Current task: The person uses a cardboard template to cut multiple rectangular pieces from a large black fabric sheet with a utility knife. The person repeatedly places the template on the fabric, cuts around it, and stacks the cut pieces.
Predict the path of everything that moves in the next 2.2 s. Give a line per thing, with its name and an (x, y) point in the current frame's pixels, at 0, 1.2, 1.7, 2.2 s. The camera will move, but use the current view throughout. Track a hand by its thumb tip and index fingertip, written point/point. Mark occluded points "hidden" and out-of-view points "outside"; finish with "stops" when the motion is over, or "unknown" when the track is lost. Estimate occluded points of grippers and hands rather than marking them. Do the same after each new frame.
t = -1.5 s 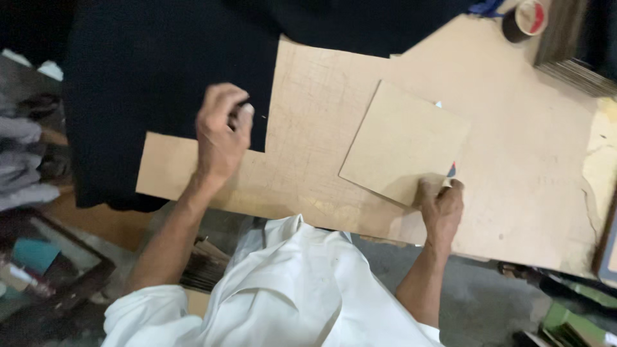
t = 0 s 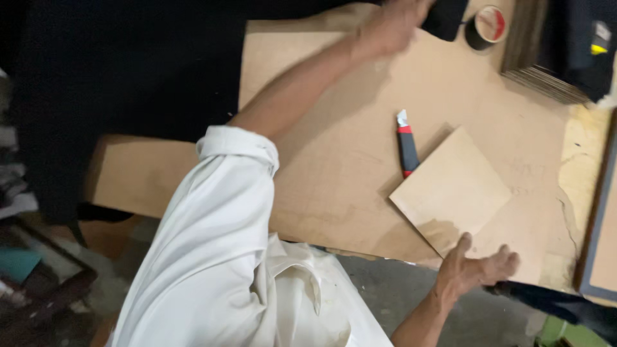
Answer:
large black fabric sheet: (135, 67) (123, 45) (31, 35) outside
left hand: (425, 64)/(442, 37) (130, 134)/(67, 106) outside outside
right hand: (467, 232)/(500, 242) (195, 62)/(189, 59) outside unknown

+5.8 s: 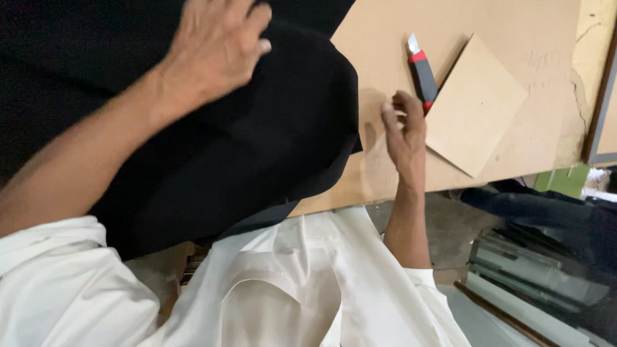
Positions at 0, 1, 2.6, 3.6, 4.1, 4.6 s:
square tan cardboard template: (474, 106) (474, 106) (468, 101) (318, 115) (315, 116) (317, 121)
large black fabric sheet: (193, 135) (198, 125) hidden (191, 156) stops
left hand: (276, 70)/(260, 44) (320, 227)/(323, 221) unknown
right hand: (386, 103)/(395, 88) (403, 122)/(414, 108) (478, 152)/(508, 150) (381, 86)/(375, 67) (379, 81)/(368, 67) (386, 83)/(371, 75)

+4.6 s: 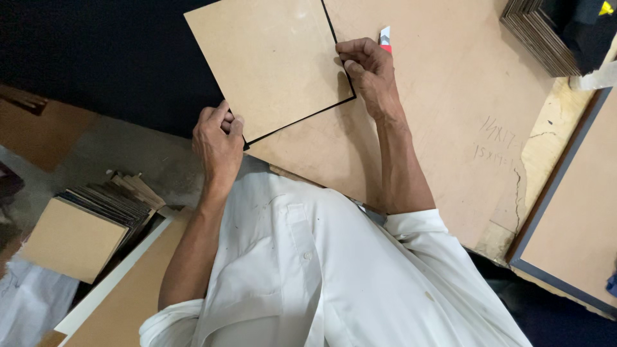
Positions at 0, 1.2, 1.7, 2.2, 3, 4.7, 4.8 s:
red and grey utility knife: (386, 44) (383, 61) (278, 73) (302, 91) (185, 46) (207, 103) (215, 120)
left hand: (239, 122)/(230, 99) (192, 89)/(169, 54) (213, 92)/(180, 8) (218, 95)/(184, 12) (227, 97)/(188, 4) (222, 91)/(192, 39) (224, 89)/(193, 57)
right hand: (350, 65)/(340, 49) (376, 75)/(395, 56) (299, 77)/(302, 64) (319, 99)/(329, 81) (230, 67)/(220, 35) (255, 127)/(238, 91) (263, 142)/(246, 108)

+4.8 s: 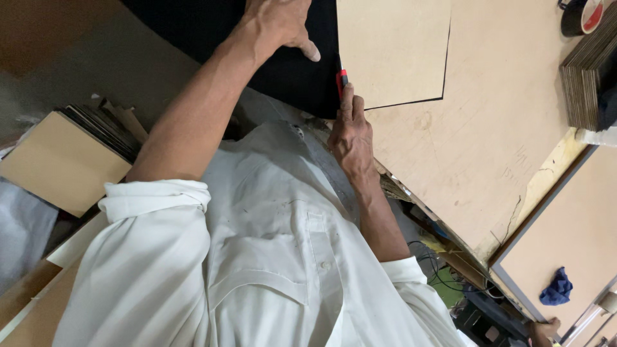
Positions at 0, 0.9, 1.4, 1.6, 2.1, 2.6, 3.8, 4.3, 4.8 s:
red and grey utility knife: (343, 87) (441, 172) outside outside outside outside outside outside outside
right hand: (345, 117)/(353, 82) (422, 185)/(446, 166) outside outside outside outside outside outside outside

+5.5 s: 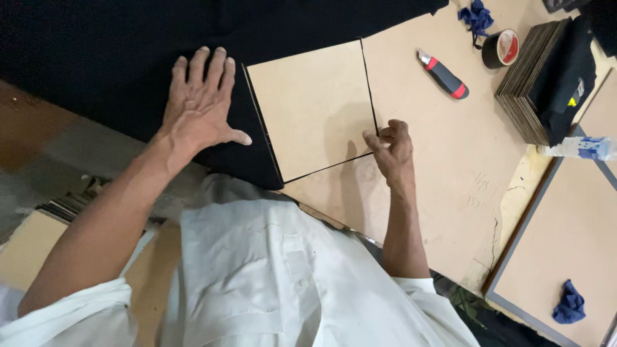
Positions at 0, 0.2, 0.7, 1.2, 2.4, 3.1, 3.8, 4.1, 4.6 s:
square tan cardboard template: (314, 108) (314, 109) (314, 112) (351, 134) (324, 125) (301, 136) (306, 140) (335, 128) (401, 160)
small black fabric square: (326, 168) (314, 49) (315, 53) (293, 118) (286, 140) (530, 100) (571, 94) stops
left hand: (247, 143)/(227, 59) (249, 143)/(229, 60) (250, 144)/(230, 61) (250, 143)/(230, 58) (280, 135)/(285, 128) (271, 132)/(273, 124) (275, 134)/(272, 126) (294, 129)/(291, 121) (328, 152)/(323, 131)
right hand: (370, 130)/(394, 119) (364, 123)/(377, 123) (363, 131)/(371, 131) (392, 150)/(399, 149) (387, 145)/(378, 144) outside outside (437, 146)/(447, 136) (427, 193)/(431, 189)

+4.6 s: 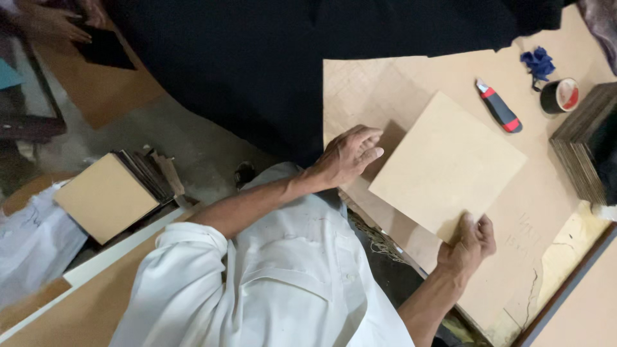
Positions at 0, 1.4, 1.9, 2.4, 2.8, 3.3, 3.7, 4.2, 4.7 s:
square tan cardboard template: (447, 168) (461, 242) (417, 255) (455, 206) (487, 156) (471, 142) (321, 91) (311, 94) (317, 99)
large black fabric sheet: (246, 58) outside outside (261, 0) (268, 56) (272, 72) (218, 36) (215, 43) (211, 44)
left hand: (379, 148)/(377, 130) (482, 5)/outside unknown
right hand: (465, 214)/(471, 211) (470, 287)/(477, 282) (426, 303)/(428, 296) (465, 255)/(470, 249) (501, 213)/(506, 203) (494, 196)/(498, 191) (380, 121)/(386, 113) (388, 143)/(390, 136) (387, 150)/(388, 144)

